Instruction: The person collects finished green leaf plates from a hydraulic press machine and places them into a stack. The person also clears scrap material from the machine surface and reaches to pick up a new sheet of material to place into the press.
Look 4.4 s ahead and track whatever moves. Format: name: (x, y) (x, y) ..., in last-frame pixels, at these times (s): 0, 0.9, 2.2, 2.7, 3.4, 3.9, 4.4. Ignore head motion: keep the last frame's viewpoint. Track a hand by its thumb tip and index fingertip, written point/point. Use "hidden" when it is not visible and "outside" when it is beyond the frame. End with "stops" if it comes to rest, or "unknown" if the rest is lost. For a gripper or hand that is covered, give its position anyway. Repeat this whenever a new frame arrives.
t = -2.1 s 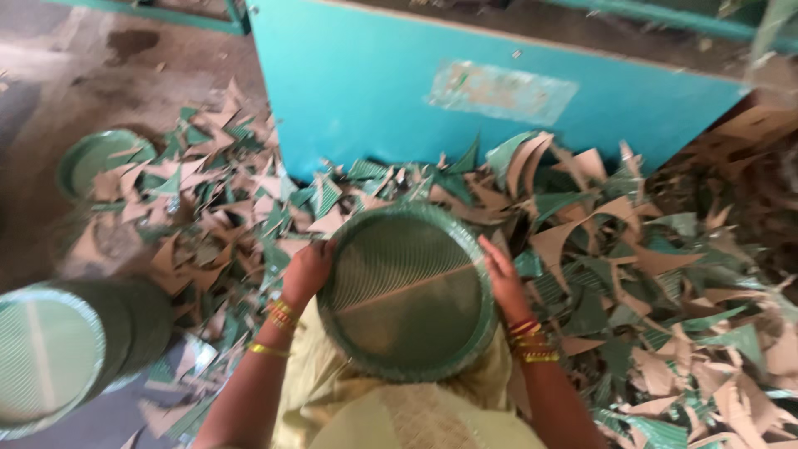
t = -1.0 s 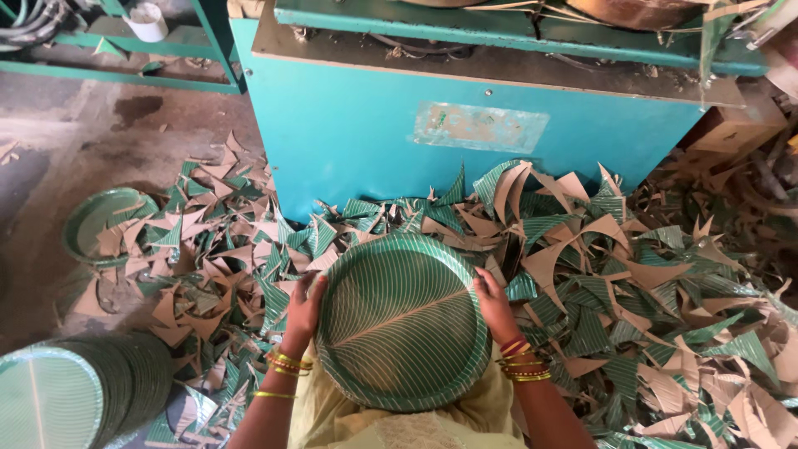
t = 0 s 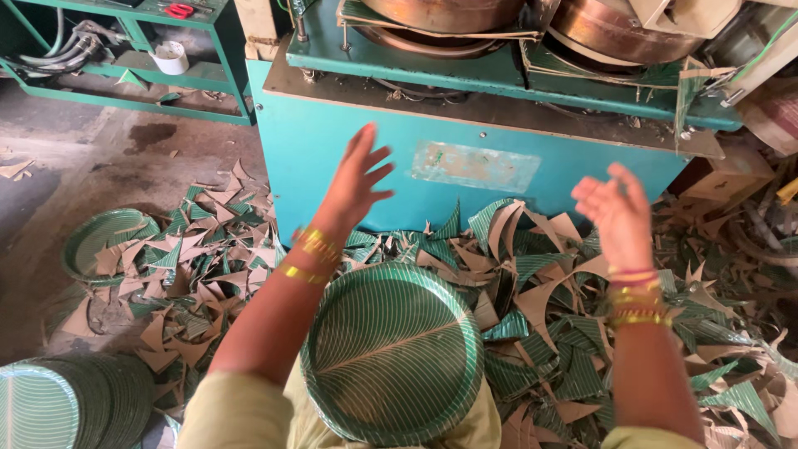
stack of green leaf plates: (391, 354) (391, 354) (391, 354) (391, 354) (393, 336) (417, 317) (254, 295)
green leaf plate: hidden (624, 90) (437, 199) (433, 239) (375, 318) (393, 312) (217, 303)
left hand: (365, 136)/(370, 130) (353, 117)/(341, 118) (218, 192)/(170, 192) (326, 224)/(334, 212) (277, 328)/(293, 330) (302, 322)/(292, 298) (151, 381)/(160, 377)
right hand: (611, 181)/(606, 167) (687, 108)/(727, 116) (504, 178)/(511, 166) (501, 200)/(506, 181) (466, 325)/(461, 309) (482, 212)/(457, 207) (316, 265)/(309, 259)

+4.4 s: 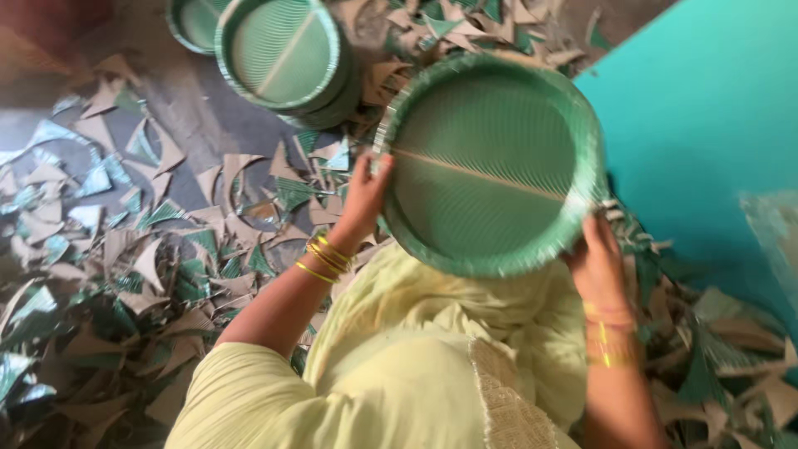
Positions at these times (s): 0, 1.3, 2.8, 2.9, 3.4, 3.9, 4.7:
green leaf plate: (490, 165) (288, 69) stops
nested green leaf plates: hidden hidden (628, 326) (645, 320) (675, 353) outside (708, 203)
left hand: (386, 161)/(386, 161) outside (601, 217)/(602, 204) (611, 193)/(605, 204) (707, 221)/(684, 229) (665, 43)/(649, 62) (603, 163)/(597, 144)
right hand: (591, 223)/(582, 205) outside (734, 387)/(771, 373) (748, 389)/(792, 386) (795, 430)/outside outside (613, 333)/(630, 306)

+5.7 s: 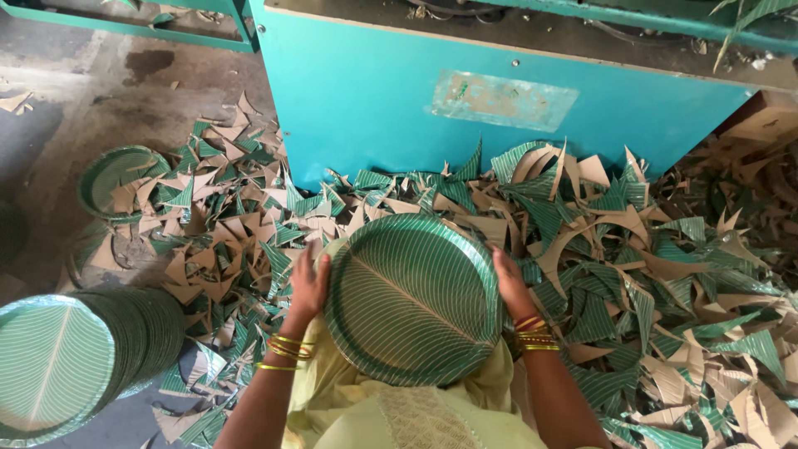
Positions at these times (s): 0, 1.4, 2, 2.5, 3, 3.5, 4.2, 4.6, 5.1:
green leaf plate: hidden (403, 71) (373, 177) hidden hidden hidden hidden hidden hidden
green leaf plate: hidden (666, 12) (404, 178) (438, 126) (465, 163) (422, 284) (424, 295) (421, 294) (420, 301)
green and brown paper scrap: hidden hidden hidden hidden hidden hidden (762, 23) (744, 29) hidden
left hand: (326, 260)/(310, 243) (328, 102)/(315, 85) (294, 161)/(294, 143) (227, 150)/(213, 163) (229, 137)/(260, 134) (353, 249)/(341, 245) (337, 282)/(328, 266) (334, 289)/(322, 269) (325, 273)/(294, 254)
right hand: (496, 253)/(489, 245) (725, 61)/(771, 64) (486, 146)/(493, 108) (502, 146)/(518, 117) (530, 177)/(536, 156) (504, 262)/(509, 245) (720, 52)/outside (702, 60)/(719, 51) (580, 232)/(576, 198)

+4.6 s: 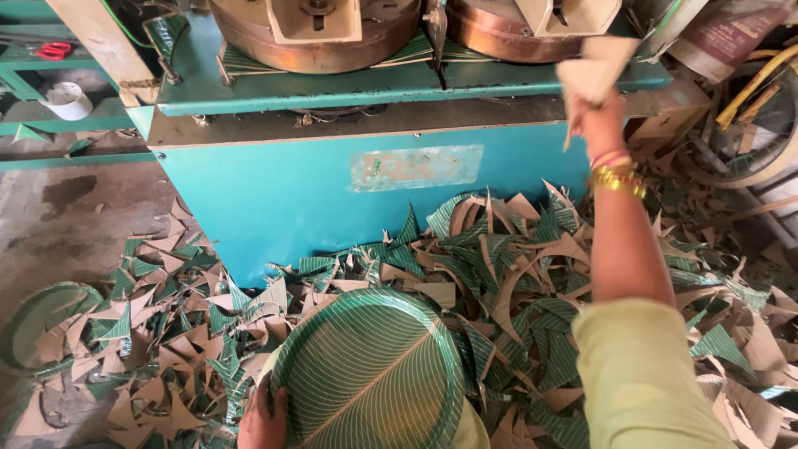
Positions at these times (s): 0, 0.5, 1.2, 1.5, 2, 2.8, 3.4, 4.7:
green leaf plate: hidden hidden hidden (322, 44) (302, 116) (77, 298) (237, 295) hidden
green leaf plate: hidden hidden hidden hidden (536, 74) (427, 235) (266, 284) (360, 135)
left hand: (282, 390)/(266, 371) (265, 380)/(230, 365) (306, 167)/(296, 147) (313, 87)/(289, 116) (235, 171)/(195, 165) outside (135, 296)/(144, 279) (310, 288)/(353, 267)
right hand: (571, 102)/(583, 91) (508, 278)/(499, 243) (528, 156)/(537, 132) (596, 84)/(627, 73) (593, 99)/(628, 87) (475, 182)/(457, 148) (288, 194)/(279, 160) (418, 198)/(448, 183)

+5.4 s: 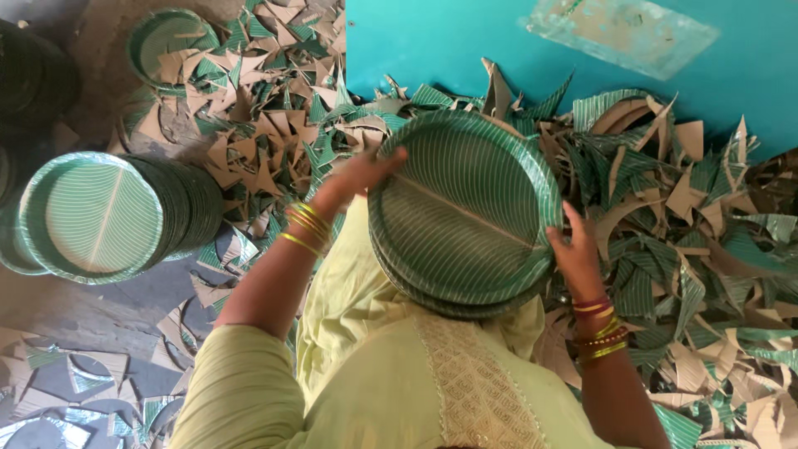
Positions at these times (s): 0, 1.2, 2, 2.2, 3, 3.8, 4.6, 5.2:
green leaf plate: (465, 208) (467, 239) (467, 239) (467, 239) (467, 239) (467, 239) hidden hidden
green leaf plate: hidden hidden outside outside (425, 83) (483, 4) (485, 186) (469, 228)
left hand: (392, 150)/(388, 147) outside outside outside (250, 11)/(278, 17) (309, 34)/(250, 8) (384, 145)/(374, 130) (392, 170)/(378, 169)
right hand: (550, 225)/(565, 197) (756, 136)/(759, 108) outside outside (524, 41)/(528, 16) (584, 46)/(599, 25) (680, 150)/(663, 147) (558, 231)/(574, 200)

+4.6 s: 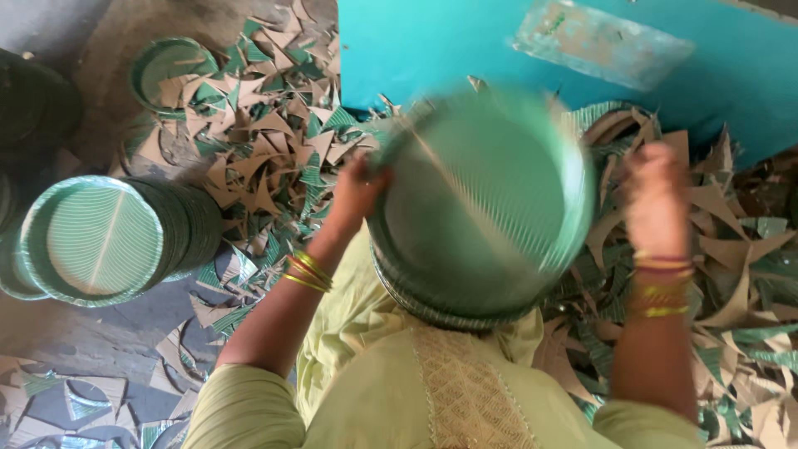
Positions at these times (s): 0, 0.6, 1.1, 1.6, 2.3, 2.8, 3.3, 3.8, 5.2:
green leaf plate: (480, 202) (466, 243) (462, 250) (468, 254) stops
green leaf plate: hidden hidden hidden hidden outside outside (435, 65) hidden hidden
green leaf plate: hidden hidden hidden hidden hidden outside (459, 62) (330, 48) outside
green and brown paper scrap: hidden hidden hidden hidden outside outside (572, 62) (607, 94) hidden
left hand: (381, 166)/(371, 152) (389, 189)/(376, 189) (383, 200)/(384, 175) (356, 140)/(334, 121) outside (375, 3)/outside (327, 50)/(279, 17) (249, 108)/(231, 85) (220, 58)/(219, 65)
right hand: (663, 163)/(648, 160) (553, 244)/(566, 213) (548, 250)/(559, 222) (627, 222)/(616, 206) outside outside (554, 59)/(592, 5) (620, 78)/(622, 110) (599, 30)/(610, 9)

